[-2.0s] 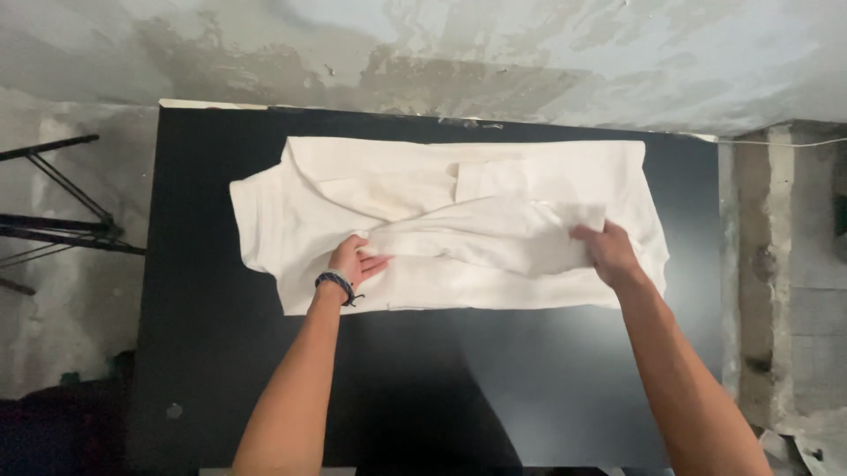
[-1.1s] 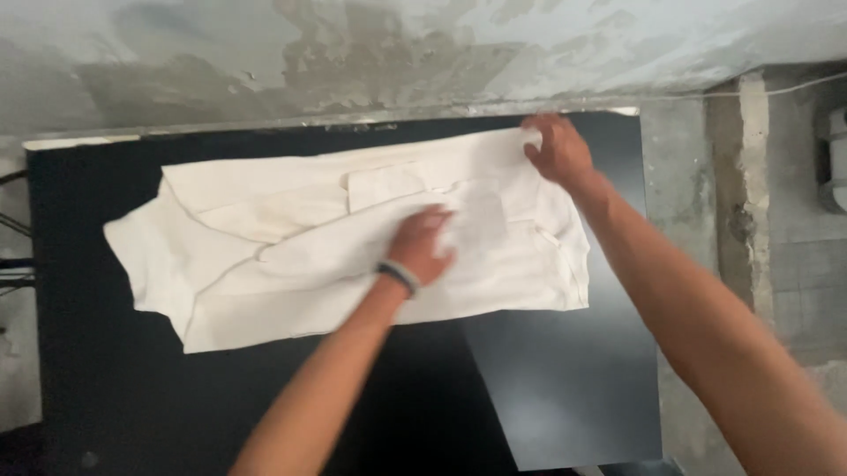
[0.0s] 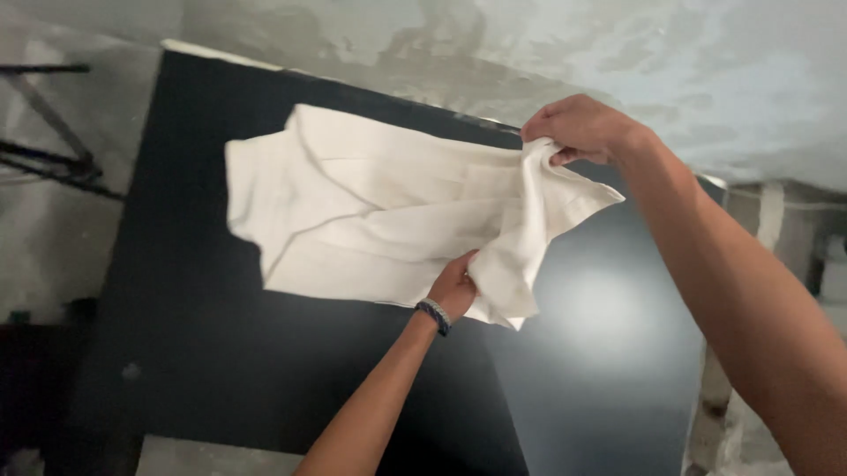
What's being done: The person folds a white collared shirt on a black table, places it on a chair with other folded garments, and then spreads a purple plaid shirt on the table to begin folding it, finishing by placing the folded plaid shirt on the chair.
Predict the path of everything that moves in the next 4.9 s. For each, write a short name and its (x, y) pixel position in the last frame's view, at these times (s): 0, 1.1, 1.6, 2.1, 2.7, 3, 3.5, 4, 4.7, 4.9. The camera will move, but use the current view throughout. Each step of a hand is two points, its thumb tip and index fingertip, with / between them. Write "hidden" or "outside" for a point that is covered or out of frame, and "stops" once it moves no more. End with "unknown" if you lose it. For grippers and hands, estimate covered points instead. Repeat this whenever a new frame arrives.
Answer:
white collared shirt: (410, 218) (393, 237) (377, 230) (372, 225) (351, 228) (329, 231) (323, 226) (345, 248) (433, 287) (431, 300)
left hand: (483, 278)/(493, 257) (346, 290)/(335, 277) (493, 293)/(444, 246) (473, 288)/(442, 243) (386, 274)/(405, 230) (317, 277)/(342, 235) (264, 272)/(295, 258) (291, 290)/(278, 268) (366, 284)/(370, 285) (353, 288)/(360, 287)
right hand: (528, 134)/(525, 140) (441, 178)/(440, 167) (490, 200)/(479, 192) (506, 231)/(472, 196) (472, 174)/(457, 155) (376, 146)/(364, 110) (286, 143)/(283, 114) (357, 188)/(382, 172) (504, 295)/(507, 276) (506, 306)/(512, 286)

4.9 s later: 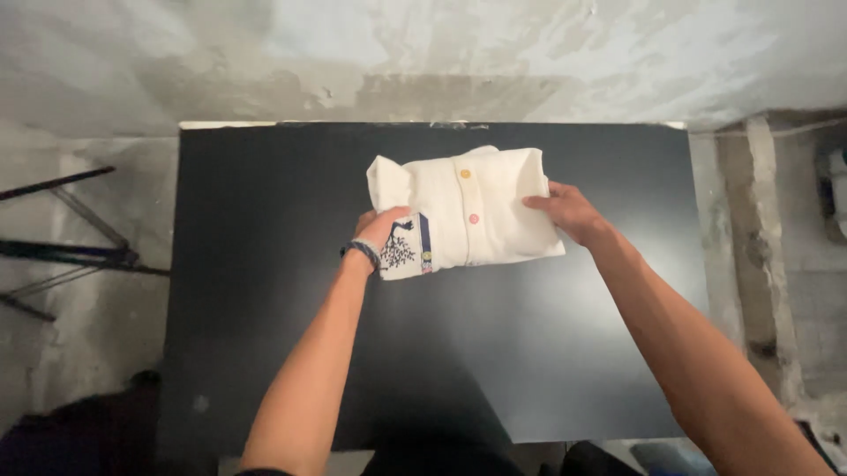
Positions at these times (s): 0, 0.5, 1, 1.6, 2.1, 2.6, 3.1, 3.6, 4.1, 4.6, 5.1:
white collared shirt: (466, 212) (377, 196) (258, 271) (178, 368) (78, 441) (33, 454) (40, 454) (51, 438) (97, 435) (37, 465) (68, 459)
left hand: (404, 209)/(407, 217) (290, 212)/(306, 217) (157, 320)/(183, 308) (83, 464)/(123, 438) outside outside outside outside outside outside outside
right hand: (526, 199)/(526, 192) (448, 165)/(448, 156) (320, 223)/(317, 209) (221, 292)/(217, 279) (95, 355)/(87, 324) (39, 364)/(32, 351) (53, 369)/(54, 359) (70, 360)/(71, 347) (116, 364)/(120, 351) (74, 389)/(76, 378) (111, 381)/(106, 370)

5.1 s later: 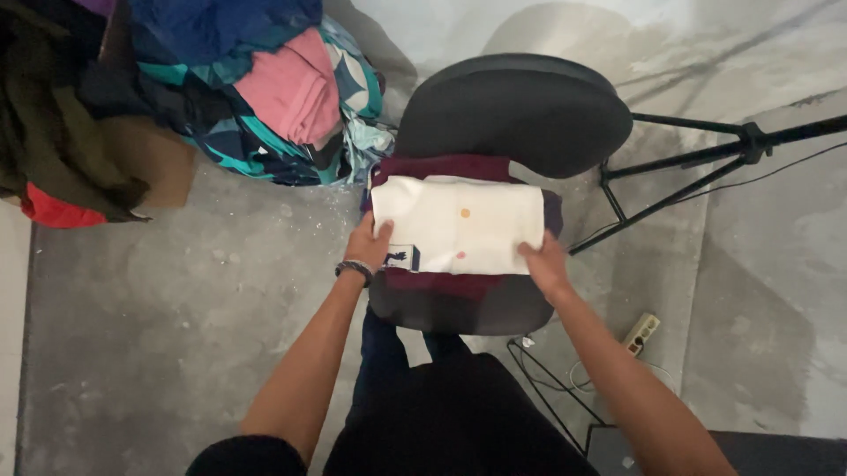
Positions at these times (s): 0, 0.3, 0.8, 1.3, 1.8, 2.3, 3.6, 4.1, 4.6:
white collared shirt: (458, 227) (454, 241) (452, 230) (437, 227) (426, 227) (429, 218) (409, 215) (441, 291) (441, 291)
left hand: (390, 222)/(383, 215) (396, 225)/(385, 214) (401, 203)/(399, 193) (392, 268)/(373, 231) (385, 237)/(384, 238) (407, 210)/(385, 192) (415, 221)/(411, 199) (514, 150)/(524, 101) (714, 297)/(720, 290)
right hand: (521, 246)/(527, 236) (505, 243)/(538, 215) (453, 241)/(458, 178) (452, 228)/(455, 207) (451, 221)/(465, 221) (454, 228)/(467, 219) (426, 204)/(426, 181) (505, 154)/(514, 121) (684, 299)/(688, 270)

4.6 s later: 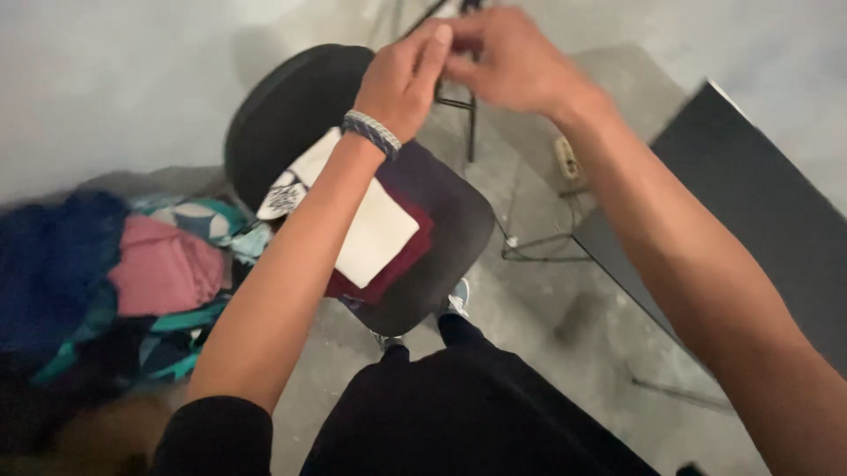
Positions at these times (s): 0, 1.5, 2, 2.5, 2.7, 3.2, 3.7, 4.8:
left hand: (444, 38)/(455, 37) outside outside outside unknown
right hand: (449, 67)/(436, 48) outside unknown

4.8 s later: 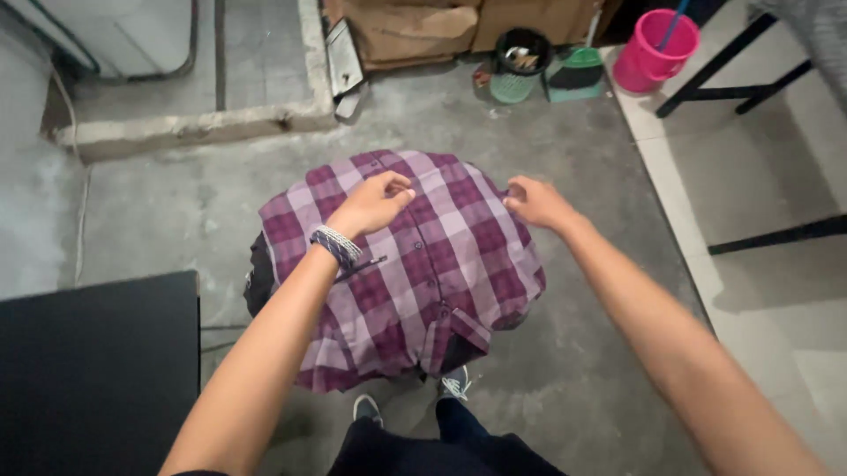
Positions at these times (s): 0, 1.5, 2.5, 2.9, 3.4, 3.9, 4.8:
purple plaid shirt: (404, 264) (330, 252) outside outside outside outside outside
left hand: (411, 194)/(407, 184) (276, 92)/(278, 59) unknown
right hand: (508, 203)/(512, 184) (403, 237)/(422, 190) outside outside outside outside outside

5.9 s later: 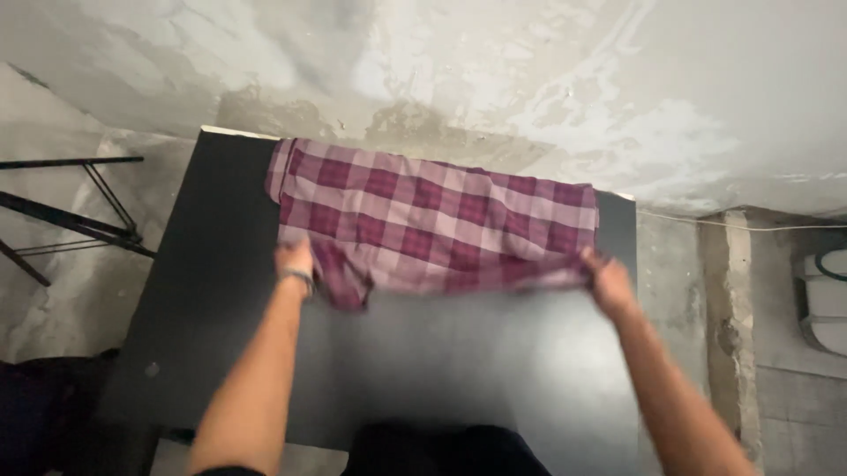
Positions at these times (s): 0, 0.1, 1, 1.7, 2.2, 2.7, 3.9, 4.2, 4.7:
purple plaid shirt: (437, 222) (449, 194) (490, 175) (476, 225) (472, 255) (470, 256) (467, 250) (474, 239) (470, 207)
left hand: (305, 235)/(301, 236) (275, 162)/(261, 168) (281, 161)/(292, 170) (305, 315)/(304, 323) (346, 207)/(321, 196) (338, 210)/(309, 203) (383, 168)/(369, 144) (383, 163)/(368, 139) (385, 175)/(368, 155)
right hand: (588, 256)/(582, 260) (627, 182)/(622, 184) (734, 187)/(727, 184) (659, 317)/(657, 316) (620, 220)/(623, 219) (571, 222)/(584, 201) (513, 157)/(530, 173) (435, 141)/(446, 152) (439, 109)/(438, 99)

